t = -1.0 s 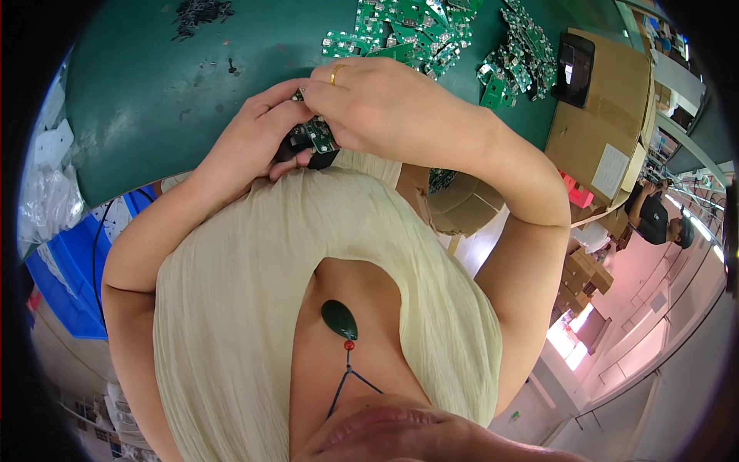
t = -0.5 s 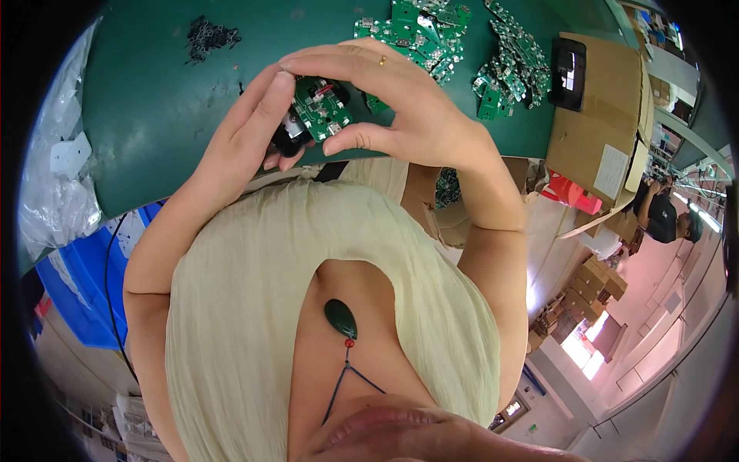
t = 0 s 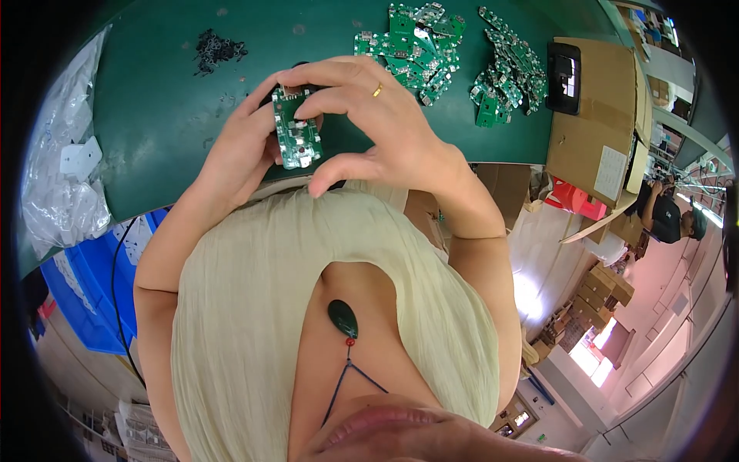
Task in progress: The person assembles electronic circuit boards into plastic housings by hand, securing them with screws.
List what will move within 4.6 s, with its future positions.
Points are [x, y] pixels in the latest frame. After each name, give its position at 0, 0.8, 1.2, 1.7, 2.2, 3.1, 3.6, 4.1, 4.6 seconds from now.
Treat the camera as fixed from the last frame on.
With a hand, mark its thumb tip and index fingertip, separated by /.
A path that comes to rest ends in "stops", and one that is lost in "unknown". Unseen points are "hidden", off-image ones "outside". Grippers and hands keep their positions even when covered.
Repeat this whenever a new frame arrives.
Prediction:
black plastic housing: [293, 115] [294, 80] [285, 78] [265, 31] outside hidden hidden hidden hidden
green circuit board: [297, 127] [293, 80] [284, 75] [263, 27] outside hidden hidden hidden hidden
black plastic housing: hidden hidden hidden hidden outside outside [304, 65] [320, 56] [303, 67]
left hand: [294, 94]/[310, 75] [270, 65]/[297, 46] [281, 74]/[283, 45] [269, 43]/[265, 13] outside outside [315, 48]/[325, 29] [305, 53]/[318, 48] [314, 66]/[322, 55]
right hand: [312, 169]/[303, 109] [319, 85]/[318, 78] [315, 88]/[306, 80] [283, 60]/[285, 15] outside outside [315, 44]/[297, 30] [345, 51]/[343, 41] [419, 14]/[447, 4]

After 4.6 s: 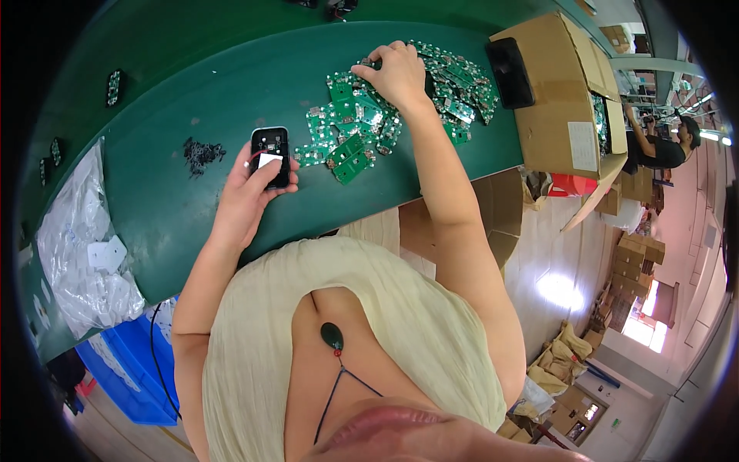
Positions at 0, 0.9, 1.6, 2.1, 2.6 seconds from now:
black plastic housing: [269, 157] [257, 157] [256, 170] [267, 179] [266, 186]
green circuit board: [369, 66] [314, 245] [265, 147] [274, 155] [273, 163]
left hand: [276, 155]/[282, 141] [258, 139]/[264, 138] [259, 147]/[262, 140] [270, 162]/[271, 132] [272, 162]/[274, 144]
right hand: [356, 70]/[376, 50] [311, 250]/[303, 240] [281, 145]/[280, 125] [286, 148]/[285, 135] [276, 151]/[274, 141]

